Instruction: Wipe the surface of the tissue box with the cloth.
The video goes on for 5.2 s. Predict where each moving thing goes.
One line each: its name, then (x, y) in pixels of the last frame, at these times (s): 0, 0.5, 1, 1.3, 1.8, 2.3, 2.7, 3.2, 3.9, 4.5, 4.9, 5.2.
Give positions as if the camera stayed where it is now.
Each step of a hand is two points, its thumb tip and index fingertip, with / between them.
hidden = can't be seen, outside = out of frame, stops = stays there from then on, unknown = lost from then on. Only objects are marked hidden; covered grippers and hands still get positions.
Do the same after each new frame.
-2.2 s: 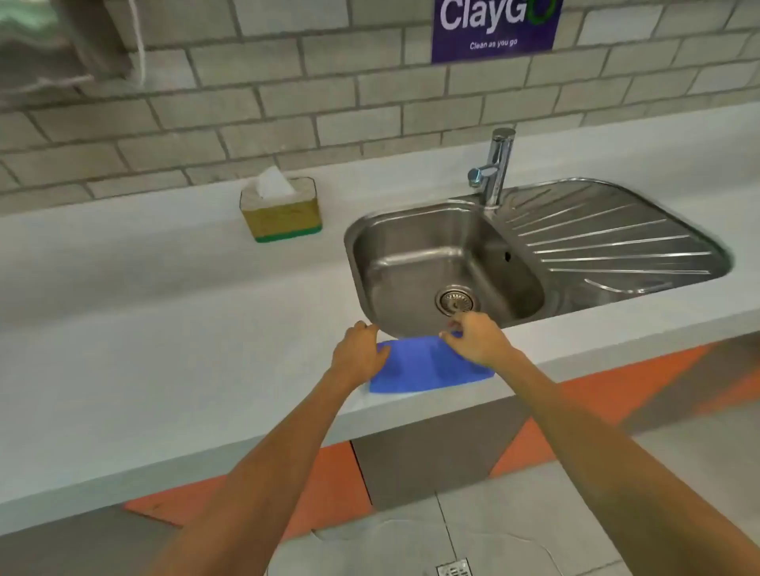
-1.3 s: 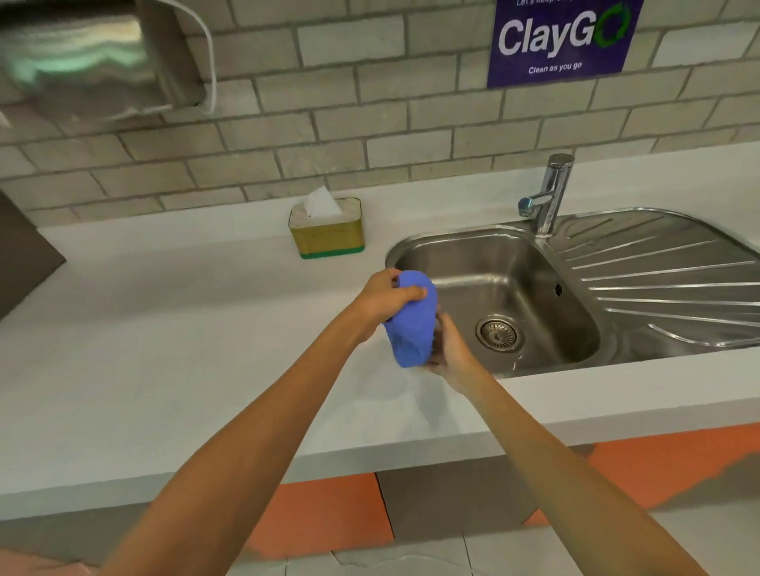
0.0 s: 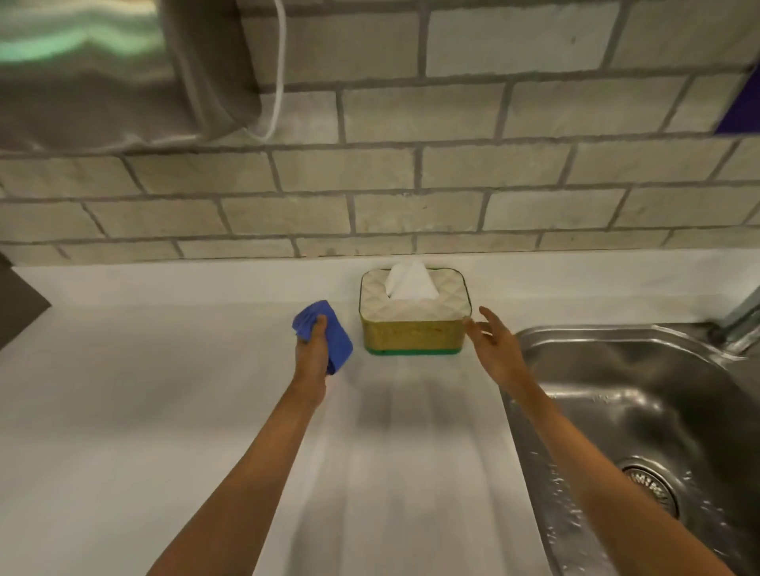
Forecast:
blue cloth: (325, 336) (350, 313) (338, 371) (333, 389) (335, 373) (358, 395) (355, 399) (356, 411) (367, 386) (393, 416) (405, 422) (427, 405)
yellow and green tissue box: (413, 312) (418, 322) (421, 399) (416, 414) (420, 406) (423, 409) (422, 411) (418, 412) (416, 408) (411, 405) (413, 404) (412, 393)
left hand: (323, 320)/(320, 320) (365, 314)/(357, 308) (353, 351)/(355, 376) (350, 353)/(342, 391) (338, 356)/(348, 368) (364, 389)/(345, 372) (373, 397)/(329, 368) (362, 411)/(330, 385) (401, 387)/(380, 351) (424, 439)/(413, 394) (436, 447)/(421, 401) (461, 424)/(441, 379)
right hand: (464, 317)/(478, 306) (459, 332)/(461, 320) (477, 382)/(487, 382) (474, 386)/(491, 377) (471, 378)/(475, 354) (464, 364)/(449, 366) (462, 366)/(451, 365) (462, 373)/(454, 369) (460, 378)/(453, 365) (459, 379)/(453, 367) (460, 378)/(452, 367) (456, 362)/(455, 368)

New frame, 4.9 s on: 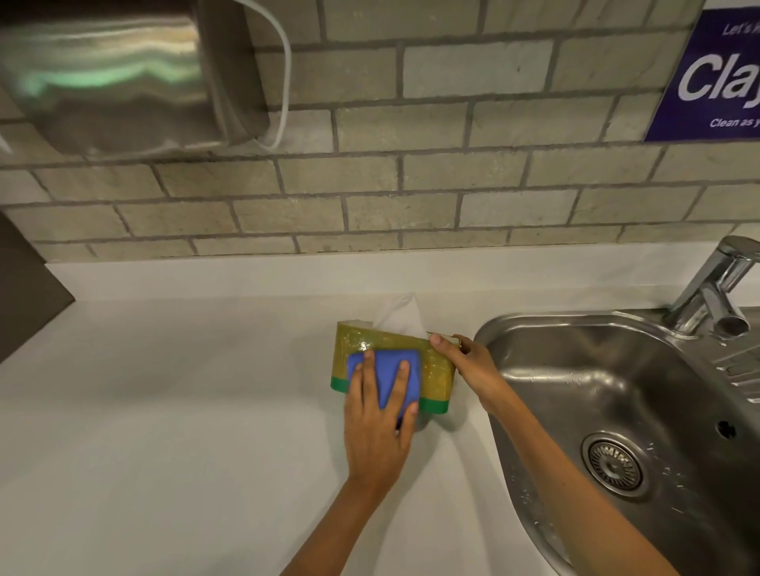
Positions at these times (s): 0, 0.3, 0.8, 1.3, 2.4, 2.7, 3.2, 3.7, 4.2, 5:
blue cloth: (386, 375) (404, 360) (399, 393) (392, 372) (322, 379) (321, 381) (322, 368) (326, 388) (330, 376) (331, 354)
yellow and green tissue box: (394, 367) (394, 359) (391, 362) (389, 359) (364, 354) (366, 357) (379, 355) (391, 353) (393, 360) (397, 378)
left hand: (411, 393)/(400, 360) (430, 372)/(416, 341) (425, 407)/(415, 364) (420, 380)/(402, 342) (350, 366)/(313, 361) (345, 369)/(305, 366) (340, 359)/(320, 349) (325, 373)/(316, 362) (345, 350)/(329, 346) (334, 329)/(345, 342)
right hand: (430, 337)/(429, 339) (428, 328)/(431, 339) (426, 335)/(430, 340) (423, 330)/(432, 340) (381, 382)/(403, 360) (372, 410)/(395, 379) (411, 401)/(429, 374) (454, 341)/(453, 335) (442, 343)/(440, 352) (445, 346)/(432, 352)

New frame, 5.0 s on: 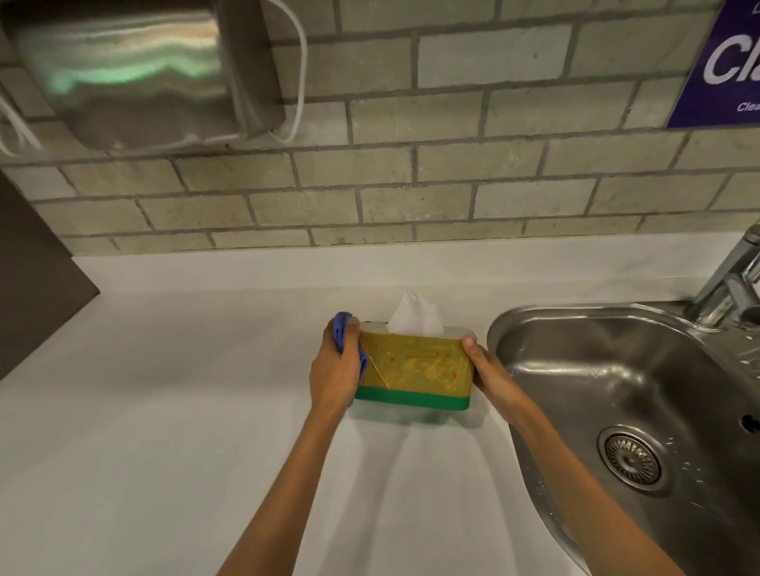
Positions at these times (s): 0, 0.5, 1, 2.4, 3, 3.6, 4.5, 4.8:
blue cloth: (348, 342) (367, 335) (369, 330) (407, 364) (381, 341) (372, 359) (362, 382) (372, 406)
yellow and green tissue box: (413, 367) (416, 365) (417, 359) (404, 354) (403, 339) (405, 336) (417, 339) (417, 339)
left hand: (351, 318)/(361, 331) (381, 333)/(348, 310) (381, 331)/(358, 302) (425, 375)/(411, 340) (392, 342)/(378, 312) (383, 345)/(364, 338) (350, 355)/(356, 364) (354, 376)/(368, 383)
right hand: (461, 335)/(447, 342) (461, 335)/(447, 343) (460, 331)/(445, 344) (450, 330)/(450, 340) (439, 322)/(450, 334) (416, 343)/(453, 330) (415, 400)/(424, 378) (389, 432)/(399, 388)

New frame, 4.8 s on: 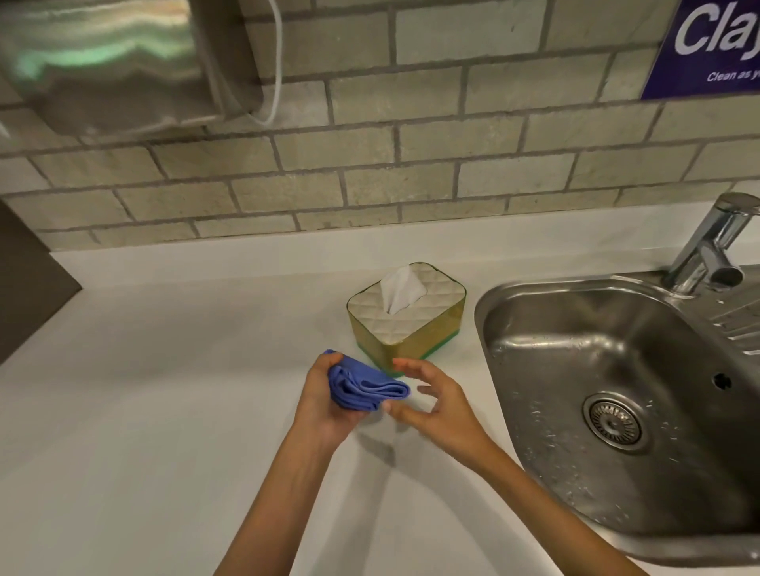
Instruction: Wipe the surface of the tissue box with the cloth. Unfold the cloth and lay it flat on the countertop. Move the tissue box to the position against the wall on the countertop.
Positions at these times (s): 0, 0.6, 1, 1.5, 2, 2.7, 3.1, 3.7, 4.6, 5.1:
blue cloth: (365, 382) (416, 385) (437, 402) (472, 418) (586, 537) outside outside outside hidden hidden
yellow and green tissue box: (407, 317) (407, 317) (407, 317) (407, 317) (407, 317) (407, 317) (407, 317) (407, 317) (406, 307) (403, 271)
left hand: (345, 353)/(359, 359) (402, 343)/(429, 363) (460, 384)/(433, 381) (411, 397)/(419, 399) (524, 498)/(502, 512) (567, 557)/(524, 544) (541, 502)/(500, 488) (388, 371)/(388, 372) (357, 302)/(369, 309) (358, 259)/(369, 260)
right hand: (382, 404)/(390, 362) (420, 383)/(412, 369) (455, 394)/(437, 388) (528, 414)/(521, 392) (674, 550)/(670, 527) outside/(737, 566) (704, 538)/(716, 501) (509, 361)/(514, 350) (440, 299)/(463, 280) (426, 280)/(443, 261)

